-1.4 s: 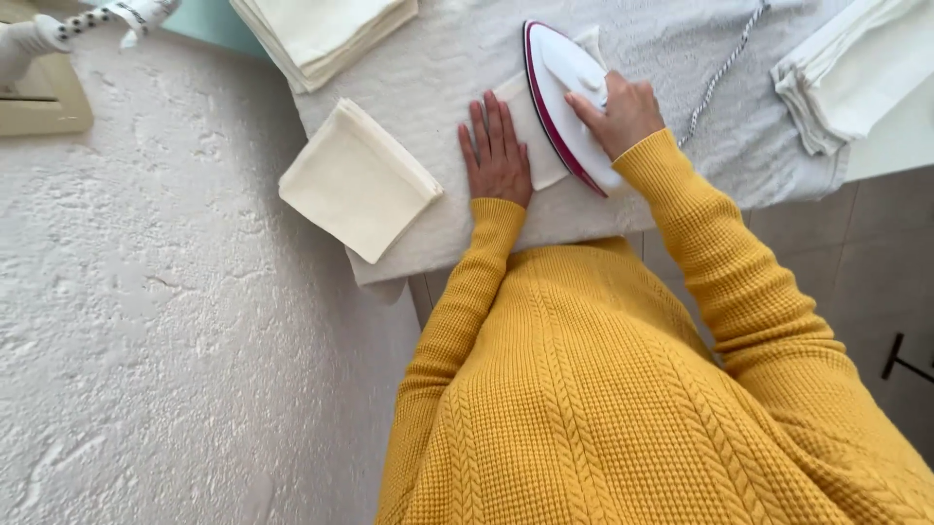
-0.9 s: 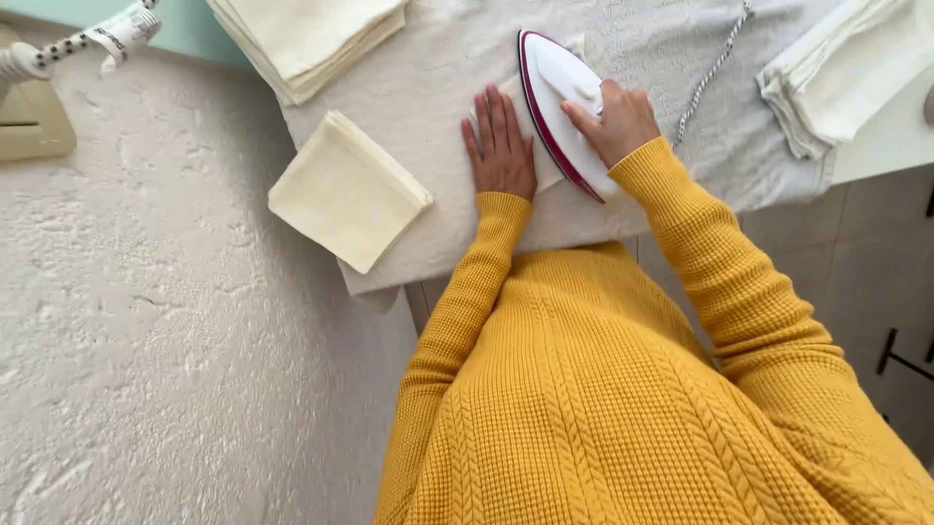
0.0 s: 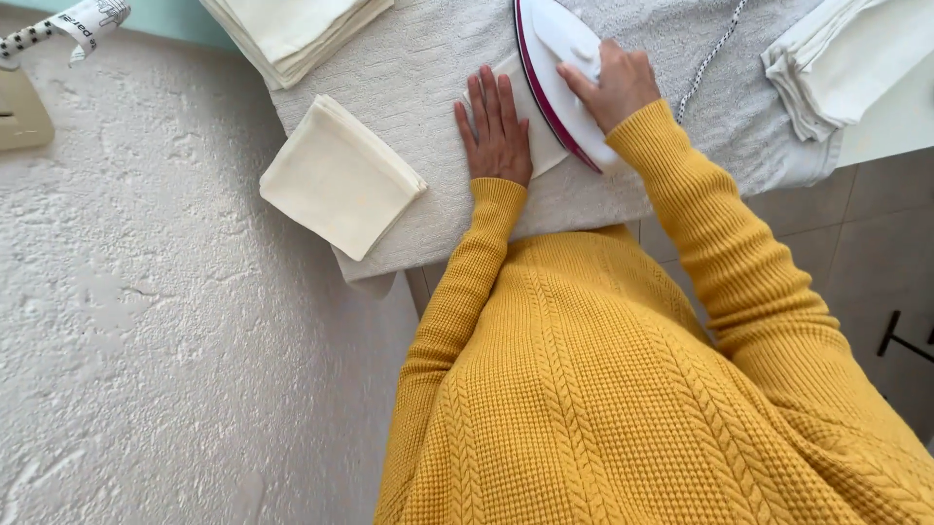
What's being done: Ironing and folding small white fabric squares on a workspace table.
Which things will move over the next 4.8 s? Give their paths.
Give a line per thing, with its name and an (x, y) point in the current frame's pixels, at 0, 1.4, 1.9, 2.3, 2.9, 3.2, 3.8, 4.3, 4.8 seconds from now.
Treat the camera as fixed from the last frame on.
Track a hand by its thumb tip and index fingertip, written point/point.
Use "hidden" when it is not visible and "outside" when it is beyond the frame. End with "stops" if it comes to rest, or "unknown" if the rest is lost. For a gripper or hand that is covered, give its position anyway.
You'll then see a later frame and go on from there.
white and magenta iron: (568, 80) (571, 80) (567, 82) (581, 92) (575, 79) (580, 77) (595, 95) (622, 111) (634, 120)
small white fabric square: (533, 111) (533, 111) (533, 111) (533, 111) (533, 111) (533, 111) (533, 111) (512, 150) (524, 106)
left hand: (526, 123)/(500, 82) (527, 113)/(505, 68) (532, 111)/(513, 68) (532, 114)/(514, 70) (531, 113)/(509, 68) (531, 117)/(511, 72) (532, 116)/(509, 72) (492, 133)/(462, 105) (525, 145)/(527, 128)
right hand: (562, 72)/(601, 64) (564, 80)/(598, 69) (563, 81)/(599, 78) (571, 78)/(605, 73) (571, 75)/(605, 63) (575, 69)/(608, 68) (589, 80)/(625, 81) (618, 92)/(647, 97) (635, 104)/(648, 118)

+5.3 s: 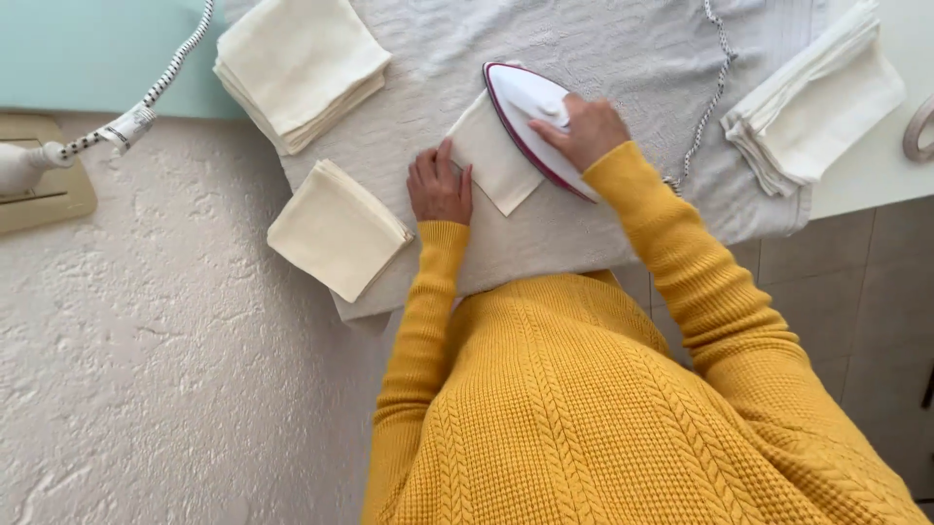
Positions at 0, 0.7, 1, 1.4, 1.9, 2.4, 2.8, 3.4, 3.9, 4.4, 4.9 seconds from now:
white and magenta iron: (543, 127) (525, 116) (511, 123) (490, 129) (490, 137) (491, 135) (483, 125) (497, 129) (488, 117) (509, 125) (506, 101)
left hand: (469, 168)/(446, 143) (469, 168)/(432, 141) (467, 166)/(427, 140) (463, 164)/(426, 135) (464, 161)/(421, 135) (462, 159)/(421, 132) (463, 159)/(423, 131) (465, 156)/(425, 130) stops
right hand: (529, 120)/(559, 104) (516, 110)/(547, 104) (503, 117)/(537, 103) (483, 133)/(514, 112) (478, 134)/(509, 112) (480, 131)/(513, 108) (478, 135)/(511, 115) (489, 135)/(519, 113) (483, 121)/(516, 108) (499, 121)/(531, 104) (499, 98)/(538, 88)

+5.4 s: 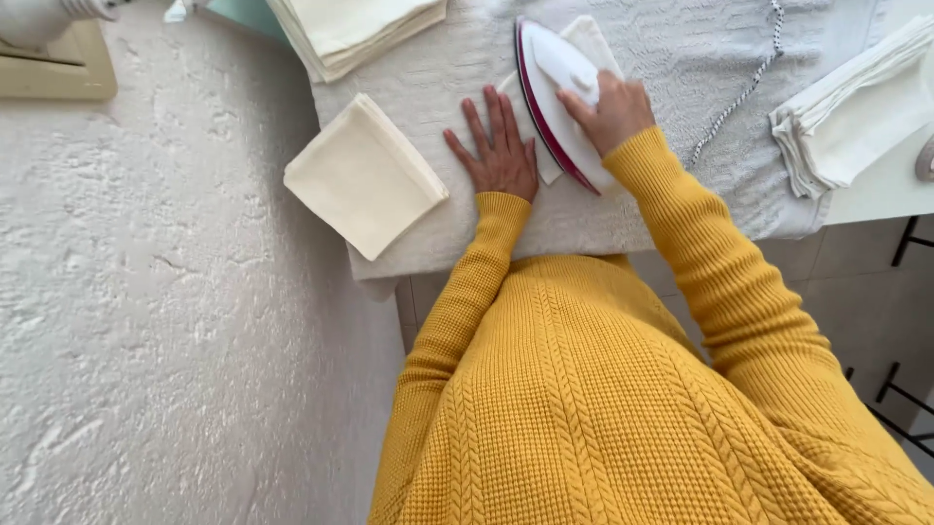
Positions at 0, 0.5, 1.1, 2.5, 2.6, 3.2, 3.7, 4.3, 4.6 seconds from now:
white and magenta iron: (565, 102) (575, 98) (578, 82) (591, 102) (593, 84) (604, 92) (616, 92) (656, 88) (650, 106)
small white fabric square: (565, 99) (565, 99) (565, 99) (565, 99) (565, 99) (565, 99) (565, 99) (565, 99) (540, 126)
left hand: (532, 137)/(497, 95) (532, 131)/(498, 89) (532, 139)/(497, 95) (546, 130)/(513, 84) (546, 130)/(514, 86) (546, 130)/(515, 86) (545, 125)/(515, 80) (541, 117)/(503, 74) (533, 86)/(515, 63)
right hand: (561, 100)/(594, 99) (570, 88)/(603, 83) (573, 73)/(609, 75) (584, 79)/(616, 73) (586, 72)/(619, 70) (596, 65)/(628, 64) (608, 67)/(637, 61) (649, 71)/(686, 81) (663, 62)/(720, 26)

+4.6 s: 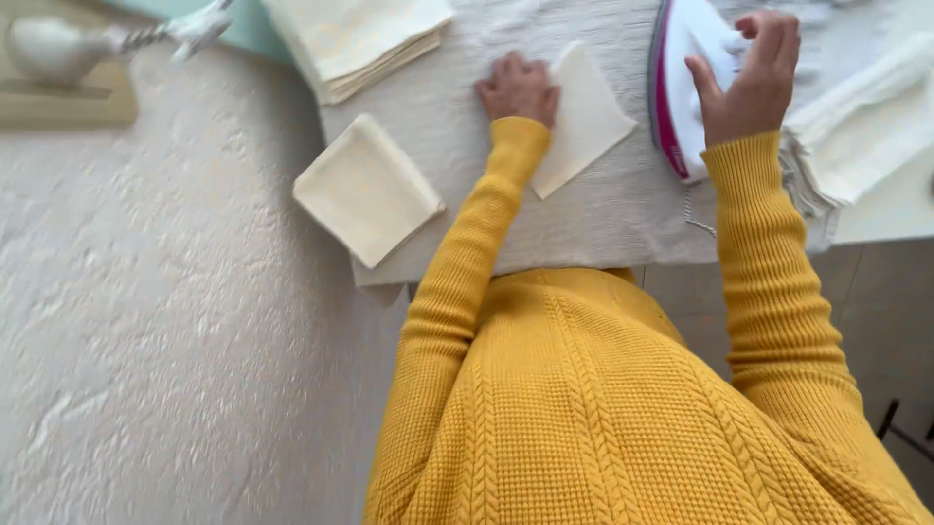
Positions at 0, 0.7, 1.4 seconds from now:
small white fabric square: (569, 120) (328, 168) (345, 194)
left hand: (556, 89)/(539, 66) (309, 192)/(285, 172) (374, 48)/(367, 26)
right hand: (688, 67)/(746, 33) (335, 120)/(344, 103) (491, 127)/(504, 125)

